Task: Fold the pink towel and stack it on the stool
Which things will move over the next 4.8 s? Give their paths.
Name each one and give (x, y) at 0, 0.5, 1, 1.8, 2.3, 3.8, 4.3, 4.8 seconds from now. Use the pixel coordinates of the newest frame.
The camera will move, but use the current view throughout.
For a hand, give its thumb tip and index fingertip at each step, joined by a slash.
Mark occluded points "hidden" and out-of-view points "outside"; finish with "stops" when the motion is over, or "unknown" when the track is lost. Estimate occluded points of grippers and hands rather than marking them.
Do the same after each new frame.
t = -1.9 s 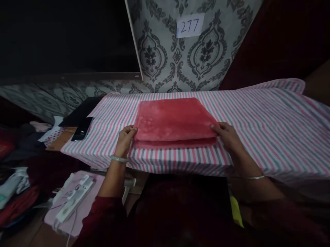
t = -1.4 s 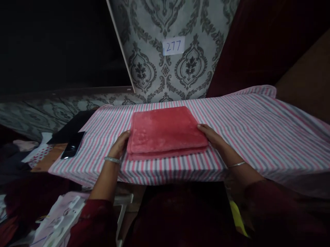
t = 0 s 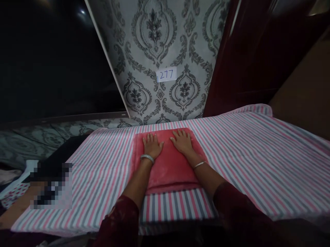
folded pink towel: (167, 158) (167, 159) (167, 158) (169, 157) (168, 154) (168, 146) (173, 163) (172, 168)
left hand: (161, 142)/(155, 135) (162, 141)/(155, 135) (149, 137)/(144, 135) (157, 144)/(151, 134) (172, 171)/(169, 156) (119, 157)/(125, 145) (133, 129)/(131, 127) unknown
right hand: (171, 137)/(173, 132) (172, 139)/(173, 134) (181, 133)/(182, 130) (177, 143)/(178, 134) (173, 165)/(171, 152) (218, 143)/(209, 133) (199, 123)/(197, 121) (179, 129)/(177, 128)

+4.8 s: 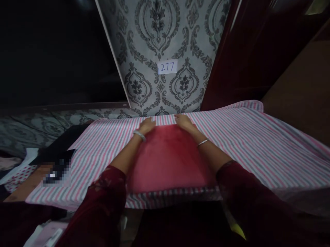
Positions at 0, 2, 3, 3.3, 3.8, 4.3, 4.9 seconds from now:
folded pink towel: (169, 155) (169, 154) (167, 131) (169, 142) (171, 143) (168, 146) (166, 146)
right hand: (177, 120)/(175, 120) (191, 126)/(192, 127) (207, 138)/(203, 130) (208, 163)/(202, 157) (177, 118)/(175, 111) (169, 128)/(169, 125) (169, 127)/(169, 124)

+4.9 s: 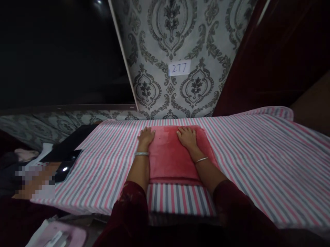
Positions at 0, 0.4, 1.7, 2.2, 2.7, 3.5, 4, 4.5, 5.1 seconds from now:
left hand: (154, 130)/(152, 128) (154, 129)/(150, 127) (144, 125)/(144, 128) (142, 126)/(142, 127) unknown
right hand: (177, 131)/(177, 128) (188, 128)/(187, 126) (198, 123)/(196, 122) (199, 125)/(196, 125) (192, 123)/(192, 119) (192, 142)/(193, 134) (210, 156)/(207, 146) (215, 176)/(205, 160) (214, 177)/(207, 164)

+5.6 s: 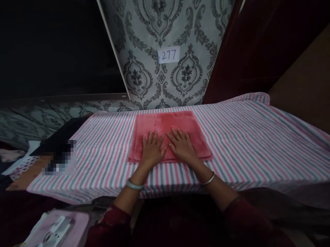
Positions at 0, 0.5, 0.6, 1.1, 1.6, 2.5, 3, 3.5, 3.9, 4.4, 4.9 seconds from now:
left hand: (165, 147)/(163, 136) (158, 147)/(154, 137) (152, 147)/(147, 137) (145, 135)/(145, 130) (162, 126)/(160, 119) (150, 115)/(148, 112) (147, 117)/(146, 117) (143, 119)/(140, 118) (165, 142)/(166, 132) (164, 146)/(162, 135) (138, 159)/(142, 146)
right hand: (169, 144)/(167, 134) (178, 142)/(178, 134) (185, 143)/(185, 134) (188, 131)/(188, 123) (168, 124)/(166, 120) (182, 112)/(184, 109) (179, 116)/(180, 115) (184, 121)/(185, 116) (173, 138)/(170, 128) (172, 143)/(172, 133) (197, 157)/(195, 142)

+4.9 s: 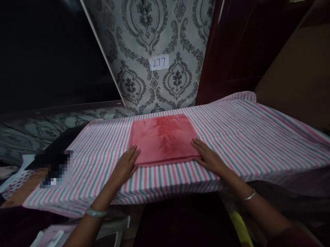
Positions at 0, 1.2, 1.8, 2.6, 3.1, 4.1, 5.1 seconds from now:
folded pink towel: (163, 139) (168, 152) (168, 151) (167, 152) (167, 151) (166, 139) (167, 141)
right hand: (194, 157)/(190, 142) (189, 123)/(187, 123) (167, 127)/(165, 126) (187, 125)/(189, 121) (188, 124)/(188, 125) (202, 149)/(199, 146) (200, 160)/(191, 153)

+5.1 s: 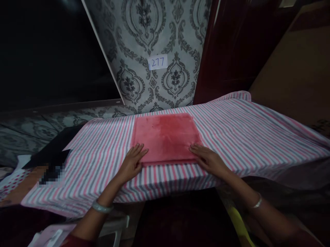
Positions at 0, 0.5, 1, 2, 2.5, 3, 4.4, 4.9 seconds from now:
left hand: (138, 161)/(147, 150) (153, 122)/(151, 116) (143, 129)/(142, 127) (131, 155)/(130, 159) (133, 155)/(131, 156) (133, 154)/(131, 155) (131, 141)/(131, 146) unknown
right hand: (198, 156)/(189, 150) (168, 120)/(169, 115) (169, 125)/(170, 121) (170, 123)/(170, 119) (206, 144)/(204, 148) (205, 147)/(208, 151) (203, 131)/(200, 135) (184, 112)/(184, 114)

